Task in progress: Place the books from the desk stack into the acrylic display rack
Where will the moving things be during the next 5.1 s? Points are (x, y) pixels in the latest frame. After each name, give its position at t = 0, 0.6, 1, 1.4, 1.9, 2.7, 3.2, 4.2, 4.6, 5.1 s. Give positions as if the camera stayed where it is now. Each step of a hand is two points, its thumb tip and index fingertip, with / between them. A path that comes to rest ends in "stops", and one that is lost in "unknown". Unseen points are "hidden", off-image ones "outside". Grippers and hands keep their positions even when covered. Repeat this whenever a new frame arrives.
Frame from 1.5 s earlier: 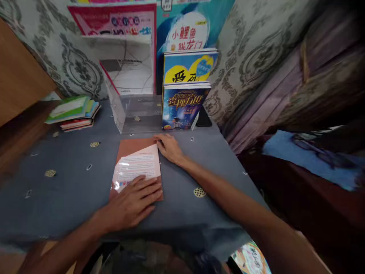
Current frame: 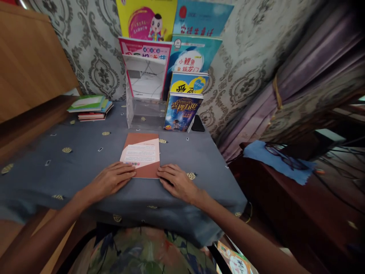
orange-bordered children's picture puzzle book: (140, 155) (140, 154) (142, 153) (144, 149) (157, 137) (145, 143) (148, 154) (141, 155) stops
left hand: (129, 178)/(138, 174) (123, 162)/(125, 154) (118, 157)/(126, 148) (129, 154)/(133, 146) (143, 129)/(142, 132) (148, 116)/(145, 122) (143, 133)/(140, 137) (140, 134)/(144, 131) (150, 138)/(155, 135) (163, 143)/(170, 141)
right hand: (160, 179)/(154, 176) (160, 178)/(154, 174) (161, 177)/(155, 174) (159, 181)/(157, 172) (168, 148)/(164, 147) (166, 128)/(163, 133) (160, 133)/(161, 133) (169, 138)/(166, 134) stops

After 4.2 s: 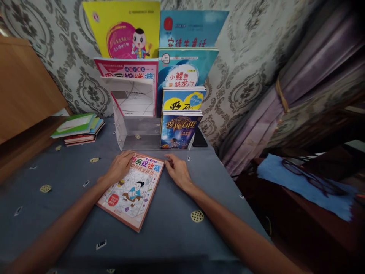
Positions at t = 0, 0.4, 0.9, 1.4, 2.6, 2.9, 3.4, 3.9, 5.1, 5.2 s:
left hand: (132, 159)/(137, 155) (143, 164)/(149, 159) (159, 171)/(168, 166) (148, 169)/(153, 164) (97, 199)/(111, 196) (118, 195)/(131, 192) (153, 188)/(163, 186) (138, 223)/(149, 218) (133, 229)/(139, 210) (133, 227)/(138, 210)

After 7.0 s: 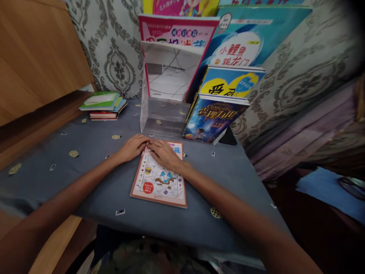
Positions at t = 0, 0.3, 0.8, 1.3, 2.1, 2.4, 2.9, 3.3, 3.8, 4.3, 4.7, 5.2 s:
orange-bordered children's picture puzzle book: (160, 170) (161, 172) (161, 170) (160, 170) (157, 168) (148, 160) (148, 160) (148, 161) (148, 161) (147, 160) (148, 164) (147, 168)
left hand: (145, 144)/(152, 142) (147, 143)/(153, 142) (148, 143)/(153, 142) (153, 146)/(157, 143) (183, 213)/(179, 203) (166, 177)/(162, 174) (178, 168)/(172, 164) (177, 164)/(171, 163) (176, 163)/(171, 162) (174, 165)/(171, 163) (160, 151)/(161, 145) (149, 145)/(145, 149)
right hand: (150, 152)/(146, 148) (144, 166)/(139, 161) (150, 180)/(144, 175) (181, 151)/(176, 145) (182, 150)/(178, 146) (182, 152)/(177, 148) (187, 153)/(180, 152) (191, 150)/(183, 147) (196, 148)/(187, 145) (182, 159)/(178, 161) (181, 162)/(179, 164) (173, 159)/(169, 151)

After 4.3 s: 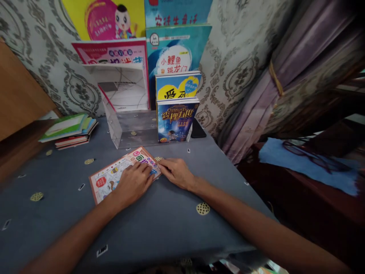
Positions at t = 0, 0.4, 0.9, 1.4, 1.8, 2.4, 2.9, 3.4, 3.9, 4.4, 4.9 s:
orange-bordered children's picture puzzle book: (124, 177) (127, 182) (127, 186) (132, 176) (131, 174) (131, 173) (131, 174) (130, 177) (129, 179) (132, 175) (132, 176)
left hand: (152, 174)/(151, 172) (137, 164)/(138, 157) (125, 161)/(122, 166) (120, 159)/(119, 162) (144, 188)/(147, 181) (146, 201)/(149, 190) (144, 199)/(149, 191) (143, 202)/(148, 190) (145, 192)/(152, 182) (153, 156)/(153, 149) (147, 156)/(152, 150)
right hand: (158, 166)/(156, 169) (158, 169)/(158, 172) (150, 169)/(145, 161) (148, 157)/(145, 150) (148, 158)/(146, 151) (152, 176)/(144, 171) (158, 188)/(148, 181) (154, 199)/(145, 198) (153, 209)/(148, 211) (156, 209)/(155, 215) (150, 173)/(145, 172)

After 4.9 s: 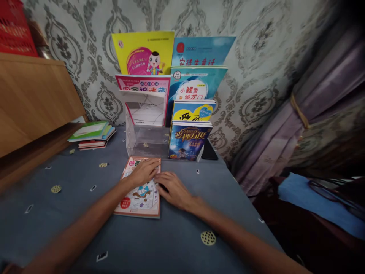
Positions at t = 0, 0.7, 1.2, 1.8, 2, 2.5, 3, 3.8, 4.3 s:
orange-bordered children's picture puzzle book: (140, 186) (138, 186) (138, 186) (138, 184) (138, 183) (143, 180) (145, 183) (144, 178) (143, 178)
left hand: (156, 169)/(161, 164) (134, 165)/(139, 161) (133, 164)/(136, 160) (130, 159)/(129, 157) (133, 159)/(131, 160) (133, 158)/(131, 157) (134, 155)/(135, 158) (122, 148)/(136, 153) (121, 147)/(135, 153)
right hand: (157, 186)/(152, 185) (157, 170)/(156, 162) (146, 213)/(147, 185) (144, 218)/(147, 185) (145, 217)/(147, 185) (158, 185)/(164, 165) (159, 172)/(157, 175) (159, 170)/(160, 173) (159, 170)/(158, 171)

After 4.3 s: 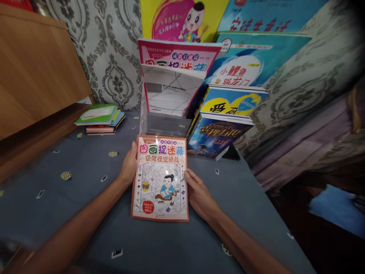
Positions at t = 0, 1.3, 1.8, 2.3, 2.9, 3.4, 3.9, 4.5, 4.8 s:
orange-bordered children's picture puzzle book: (161, 177) (160, 180) (159, 182) (160, 182) (165, 165) (164, 162) (167, 162) (171, 172) (171, 170)
right hand: (183, 172)/(178, 171) (186, 174)/(177, 173) (187, 176)/(176, 177) (187, 175)/(177, 181) (192, 168)/(179, 165) (183, 176)/(176, 168) (192, 159)/(182, 153) (200, 136)/(202, 110) (204, 138)/(210, 106)

